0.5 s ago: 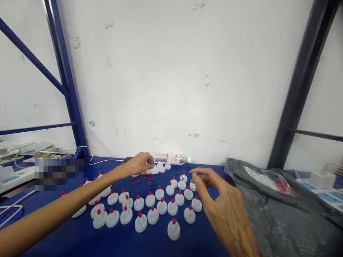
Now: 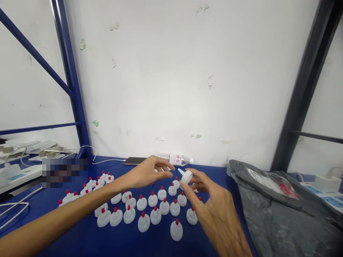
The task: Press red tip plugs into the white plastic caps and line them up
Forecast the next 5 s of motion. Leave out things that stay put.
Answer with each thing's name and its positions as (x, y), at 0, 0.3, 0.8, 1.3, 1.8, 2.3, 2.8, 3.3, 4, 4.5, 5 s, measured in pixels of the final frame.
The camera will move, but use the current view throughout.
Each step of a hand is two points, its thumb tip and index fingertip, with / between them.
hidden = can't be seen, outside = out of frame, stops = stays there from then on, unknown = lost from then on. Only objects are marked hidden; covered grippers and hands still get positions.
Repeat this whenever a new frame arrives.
white plastic cap: (186, 176) (188, 176) (184, 180) (182, 180) (180, 184) (177, 186) (160, 233) (170, 233) stops
white plastic cap: hidden hidden hidden hidden hidden hidden hidden hidden (152, 169) (194, 178) (191, 180)
red tip plug: hidden hidden (169, 175) (172, 176) hidden hidden hidden (171, 223) stops
left hand: (172, 176)/(174, 174) (152, 185)/(155, 184) (168, 177)/(170, 176) (174, 176)/(179, 173) (170, 176)/(176, 175) (169, 180)/(176, 179) (143, 234)/(155, 236) (164, 185)/(166, 187) (157, 164)/(155, 166) (143, 172)/(145, 170) (143, 174)/(139, 176)
right hand: (184, 182)/(186, 173) (186, 181)/(188, 172) (183, 184)/(183, 177) (182, 184)/(183, 174) (180, 187)/(178, 173) (178, 190)/(176, 175) (207, 179)/(205, 169) (216, 174)/(212, 168) (188, 178)/(188, 168) (191, 180)/(194, 170) (188, 182)/(189, 172)

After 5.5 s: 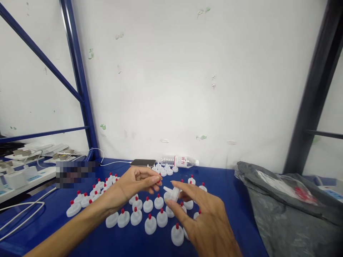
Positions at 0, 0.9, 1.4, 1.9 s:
white plastic cap: (174, 194) (123, 201) (124, 205) (124, 205)
left hand: (160, 179)/(161, 182) (127, 194)/(128, 197) (126, 198)/(127, 201) (131, 194)/(129, 194)
right hand: (173, 199)/(172, 183) (188, 185)/(186, 173) (184, 186)/(180, 179) (184, 186)/(180, 180)

